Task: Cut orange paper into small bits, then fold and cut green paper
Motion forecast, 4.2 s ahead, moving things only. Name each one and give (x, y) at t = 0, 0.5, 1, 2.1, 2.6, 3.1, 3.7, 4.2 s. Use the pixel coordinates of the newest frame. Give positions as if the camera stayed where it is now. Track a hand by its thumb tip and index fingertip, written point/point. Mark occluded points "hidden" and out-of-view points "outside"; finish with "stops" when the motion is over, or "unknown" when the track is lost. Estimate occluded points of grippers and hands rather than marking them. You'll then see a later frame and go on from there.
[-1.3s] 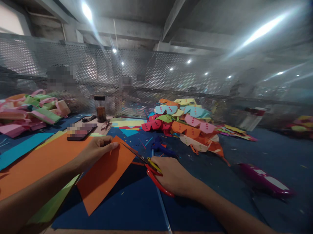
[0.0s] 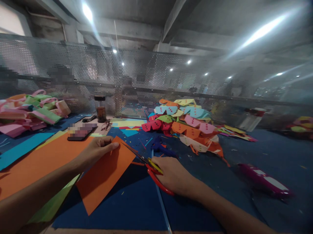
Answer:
small orange paper sheet: (105, 174) (104, 174) (104, 175) (105, 183) (105, 183) (105, 183) (105, 184) (105, 186)
left hand: (119, 143)/(111, 152) (119, 143)/(111, 153) (120, 143)/(109, 152) (122, 148)/(113, 157) (122, 148)/(114, 157) (123, 148)/(113, 157) (123, 148)/(113, 157) (124, 151)/(115, 159)

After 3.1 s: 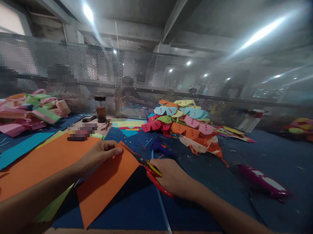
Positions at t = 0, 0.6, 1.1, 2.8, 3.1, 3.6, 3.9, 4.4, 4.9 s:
red and yellow scissors: (146, 166) (146, 166) (145, 167) (151, 154) (151, 154) (149, 156) (148, 154) (144, 159) (144, 159)
small orange paper sheet: (105, 183) (106, 183) (106, 186) (93, 153) (93, 153) (90, 154) stops
left hand: (123, 148)/(113, 157) (124, 148)/(113, 157) (125, 151)/(115, 159) (103, 133)/(101, 132) (101, 135)/(101, 129) (125, 163)/(132, 163) (124, 166)/(132, 167) (127, 166)/(132, 165) (135, 162)/(135, 165)
right hand: (149, 173)/(154, 175) (149, 173)/(153, 175) (148, 174)/(152, 175) (151, 161)/(156, 164) (151, 160)/(156, 163) (150, 161)/(154, 163) (148, 161)/(151, 163) (145, 166)/(149, 168) (144, 167)/(147, 167)

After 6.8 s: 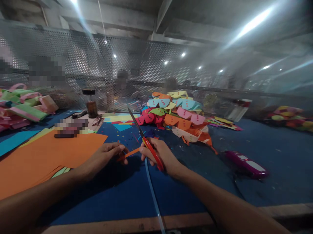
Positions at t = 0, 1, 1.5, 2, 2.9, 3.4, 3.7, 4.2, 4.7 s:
red and yellow scissors: (146, 141) (142, 146) (141, 149) stops
thin orange paper strip: (131, 153) (117, 145) (108, 143) (107, 143) (106, 147) stops
left hand: (126, 146)/(127, 156) (122, 143)/(122, 145) (115, 136)/(114, 138) (114, 136)/(114, 137) (118, 139)/(117, 143) stops
right hand: (139, 150)/(141, 151) (142, 153)/(144, 151) (141, 155)/(143, 152) (142, 156)/(144, 154) (140, 159)/(144, 155) (141, 158)/(144, 155) (142, 158)/(144, 156) stops

